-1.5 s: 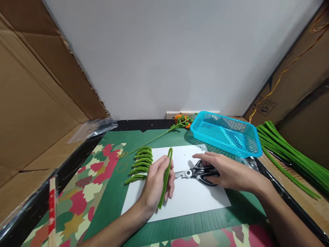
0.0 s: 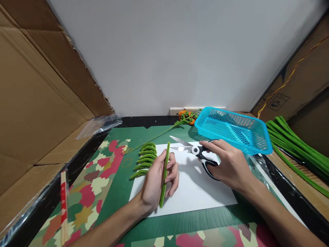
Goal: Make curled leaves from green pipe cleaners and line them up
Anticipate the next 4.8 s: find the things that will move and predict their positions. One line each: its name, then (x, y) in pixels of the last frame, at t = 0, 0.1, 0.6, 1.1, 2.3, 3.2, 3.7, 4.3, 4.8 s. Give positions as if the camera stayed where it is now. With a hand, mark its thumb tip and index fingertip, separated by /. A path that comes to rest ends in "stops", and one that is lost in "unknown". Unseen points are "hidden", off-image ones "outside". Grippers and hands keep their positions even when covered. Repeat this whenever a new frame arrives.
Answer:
black and white scissors: (198, 151) (199, 150) (196, 152) (196, 152) (194, 154) (193, 156) stops
green pipe cleaner: (165, 174) (167, 174) (168, 175) (167, 174) (167, 176) (169, 179) (170, 180) (170, 181) (170, 183)
left hand: (168, 148)/(171, 168) (170, 149)/(172, 170) (174, 148)/(173, 150) (174, 145)/(171, 153) (177, 149)/(179, 160) (180, 151)/(178, 164) (183, 153)/(181, 169) (183, 153)/(184, 172) (181, 154)/(184, 173)
right hand: (212, 159)/(199, 144) (212, 159)/(200, 143) (212, 160)/(198, 147) (212, 157)/(198, 147) (210, 158)/(198, 149) (208, 163)/(196, 152) (196, 165)/(194, 152) (200, 167)/(193, 154) (197, 166)/(193, 154)

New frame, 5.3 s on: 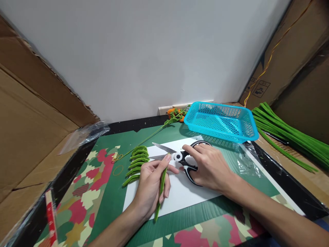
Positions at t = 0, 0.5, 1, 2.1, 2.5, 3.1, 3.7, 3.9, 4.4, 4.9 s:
black and white scissors: (182, 157) (183, 157) (183, 158) (184, 161) (184, 161) (186, 163) (186, 163) (186, 163) (185, 161) (192, 146)
left hand: (173, 154)/(176, 172) (173, 155)/(178, 173) (172, 154)/(171, 164) (175, 157)/(170, 165) (175, 158)/(171, 163) (174, 160)/(175, 155) (174, 163)/(179, 152) (174, 164)/(180, 153) (174, 161)/(177, 150) (175, 157)/(177, 153)
right hand: (193, 165)/(184, 153) (192, 166)/(184, 153) (195, 167)/(186, 155) (194, 171)/(188, 159) (196, 172)/(188, 158) (196, 173)/(190, 161) (196, 173)/(191, 164) (198, 173)/(191, 164) (198, 168)/(189, 158) (202, 156)/(192, 144)

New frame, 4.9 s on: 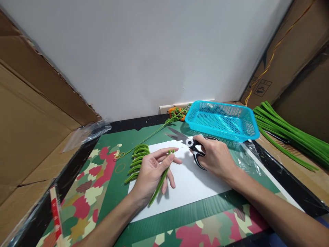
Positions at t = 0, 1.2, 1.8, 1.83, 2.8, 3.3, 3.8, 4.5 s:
green pipe cleaner: (161, 180) (160, 176) stops
left hand: (177, 155)/(178, 151) (164, 148)/(167, 156) (163, 148)/(163, 155) (164, 148)/(163, 156) (162, 145)/(158, 154) (162, 145)/(161, 153) (161, 147)/(162, 155) (159, 148)/(162, 156)
right hand: (203, 155)/(193, 143) (195, 152)/(190, 144) (203, 156)/(191, 146) (203, 156)/(191, 147) (208, 152)/(193, 143) (207, 154)/(192, 147) stops

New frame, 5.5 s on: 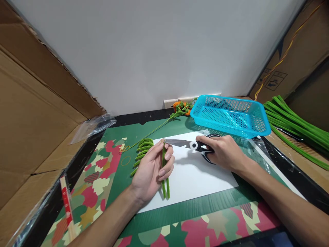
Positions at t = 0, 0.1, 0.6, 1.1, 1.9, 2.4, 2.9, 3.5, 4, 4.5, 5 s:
black and white scissors: (196, 145) (196, 146) (199, 149) (205, 160) (199, 139) (199, 137) (197, 141) (192, 139) stops
green pipe cleaner: (164, 169) (164, 170) (162, 169) (164, 170) (164, 171) (163, 168) (163, 172) (163, 171) (166, 175) (168, 178) (169, 175)
left hand: (164, 142)/(167, 150) (165, 142)/(167, 150) (169, 141)/(165, 150) (173, 151)/(169, 162) (170, 142)/(170, 148) (172, 141)/(171, 143) (174, 144)/(171, 146) (175, 143)/(174, 140) (179, 150)/(180, 148) (186, 154)/(184, 158) (184, 154)/(179, 158)
right hand: (212, 151)/(197, 143) (212, 151)/(197, 143) (208, 156)/(200, 156) (211, 182)/(218, 171) (204, 149)/(196, 138) (207, 145)/(199, 135) (207, 146)/(198, 136) (202, 144)/(194, 134) (195, 144)/(187, 139) (190, 156)/(187, 158) (187, 159)/(183, 162)

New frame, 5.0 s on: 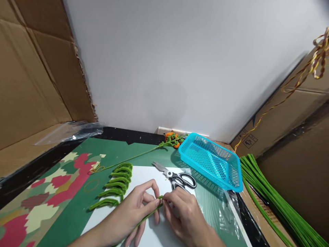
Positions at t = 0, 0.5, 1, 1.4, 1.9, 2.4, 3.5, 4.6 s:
green pipe cleaner: (141, 220) (141, 218) (138, 224) (138, 226) (140, 228) (144, 230) (139, 238) (146, 203)
left hand: (165, 196)/(158, 199) (165, 196)/(158, 200) (167, 201)/(160, 199) (167, 202)/(161, 201) (169, 207)/(161, 207) (168, 212)/(162, 217) (169, 216)/(162, 215) (164, 194)/(166, 191)
right hand: (166, 203)/(161, 205) (165, 203)/(162, 206) (168, 201)/(165, 204) (168, 202)/(163, 204) (168, 208)/(166, 218) (168, 216)/(169, 234) (164, 218)/(164, 223) (169, 206)/(165, 202)

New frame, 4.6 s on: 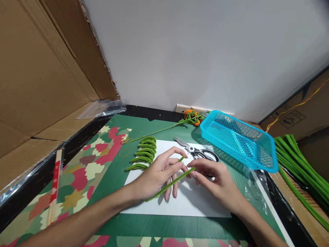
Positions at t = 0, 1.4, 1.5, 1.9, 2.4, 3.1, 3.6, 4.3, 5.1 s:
green pipe cleaner: (170, 169) (177, 178) (180, 178) (189, 153) (198, 153) (194, 161) (194, 160) (193, 166) (192, 161)
short green pipe cleaner piece: (172, 184) (192, 185) stops
left hand: (186, 162)/(187, 160) (179, 155)/(185, 149) (181, 156)/(188, 152) (177, 149)/(179, 164) (189, 165)/(186, 176) (193, 175)/(188, 192) (191, 169)/(186, 181) (190, 166)/(183, 180) (186, 161)/(181, 174)
right hand: (191, 173)/(186, 169) (193, 177)/(182, 169) (194, 173)/(186, 168) (212, 153)/(207, 149) (202, 157)/(201, 167) (194, 166)/(194, 169) (193, 166)/(190, 174) (200, 160)/(194, 157) (201, 159)/(200, 151)

